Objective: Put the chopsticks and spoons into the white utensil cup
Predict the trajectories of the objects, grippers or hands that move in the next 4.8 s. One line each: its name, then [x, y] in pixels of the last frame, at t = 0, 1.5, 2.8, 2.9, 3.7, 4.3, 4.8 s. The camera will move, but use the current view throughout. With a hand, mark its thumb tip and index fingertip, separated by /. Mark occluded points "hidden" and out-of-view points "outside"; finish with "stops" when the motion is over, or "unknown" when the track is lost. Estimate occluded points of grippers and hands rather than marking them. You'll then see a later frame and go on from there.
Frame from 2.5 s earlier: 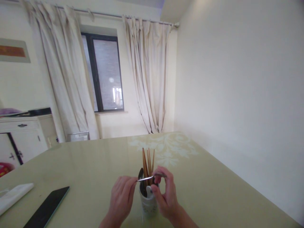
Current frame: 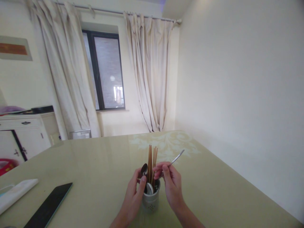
slim long-handled metal spoon: [170, 165] [163, 174] stops
left hand: [145, 175]/[147, 169] [146, 175]/[148, 170] [146, 176]/[148, 170] [146, 176]/[148, 170] [145, 175]/[149, 174] [145, 175]/[149, 178] [144, 175]/[148, 175]
right hand: [163, 164]/[156, 167] [159, 173]/[151, 181] [155, 168]/[153, 175] [155, 168]/[153, 174] [157, 170]/[150, 177] stops

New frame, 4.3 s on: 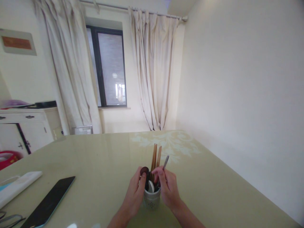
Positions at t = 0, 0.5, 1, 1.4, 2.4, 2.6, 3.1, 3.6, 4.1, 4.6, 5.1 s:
slim long-handled metal spoon: [163, 171] [164, 171] [165, 170] [166, 171] [165, 170] [162, 168] [170, 161] [175, 164] [189, 164] [193, 161] [176, 163]
left hand: [147, 172]/[150, 176] [146, 172]/[149, 172] [146, 173]/[149, 170] [146, 173]/[149, 169] [145, 172]/[148, 169] [145, 172]/[148, 168] [145, 173]/[147, 168] stops
right hand: [159, 169]/[151, 175] [160, 168]/[153, 174] [161, 167]/[153, 174] [162, 166]/[155, 172] [159, 161]/[155, 170] [160, 161]/[156, 169] [172, 155]/[166, 155] [176, 153]/[174, 152] [179, 153]/[175, 151] [188, 157]/[181, 165] [172, 160]/[168, 173]

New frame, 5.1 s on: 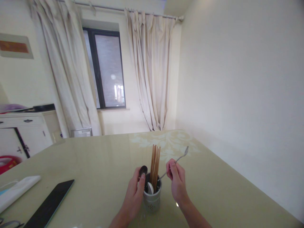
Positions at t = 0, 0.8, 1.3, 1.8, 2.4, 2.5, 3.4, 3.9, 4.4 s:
white utensil cup: [152, 197] [152, 197] [152, 197] [153, 193] [152, 174] [155, 171] [183, 160] stops
slim long-handled metal spoon: [174, 163] [158, 174] [159, 175] [161, 174] [190, 151] stops
large metal spoon: [143, 172] [143, 172] [144, 173] [182, 147] stops
left hand: [143, 174]/[145, 169] [145, 173]/[147, 168] [145, 180]/[149, 170] [162, 201]/[159, 172] [149, 188]/[150, 173] [148, 187]/[149, 172] [148, 184]/[150, 177] [150, 193]/[155, 188] [149, 195]/[152, 198]
right hand: [171, 160]/[168, 173] [157, 164]/[157, 170] [155, 166]/[158, 163] [157, 167]/[160, 163] [146, 178]/[154, 157] [150, 172]/[158, 157] [173, 155]/[189, 150] [130, 198]/[133, 186] [132, 198]/[133, 187]

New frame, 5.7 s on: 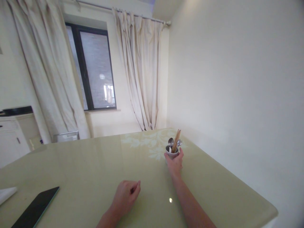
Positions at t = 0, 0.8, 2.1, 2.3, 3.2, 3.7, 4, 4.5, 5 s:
white utensil cup: [172, 156] [134, 185] [134, 186] [134, 185] [134, 185] [134, 185] [134, 185] [134, 183] [136, 178]
bunch of wooden chopsticks: [176, 141] [131, 159] [105, 174] [107, 173] [102, 189] [106, 184] [105, 183] [108, 181] [117, 178]
left hand: [141, 182]/[132, 194] [130, 151]/[129, 147] [105, 149]/[103, 161] [105, 149]/[101, 161] [110, 168]/[111, 169] [116, 175]/[111, 171] [116, 176]/[108, 171] [117, 177]/[117, 171] [122, 179]/[121, 179]
right hand: [166, 151]/[179, 148] [131, 195]/[132, 172] [130, 195]/[131, 174] [130, 195]/[131, 174] [130, 195]/[131, 174] [130, 194]/[131, 174] [130, 195]/[130, 174] [130, 192]/[131, 173] [131, 185]/[135, 169]

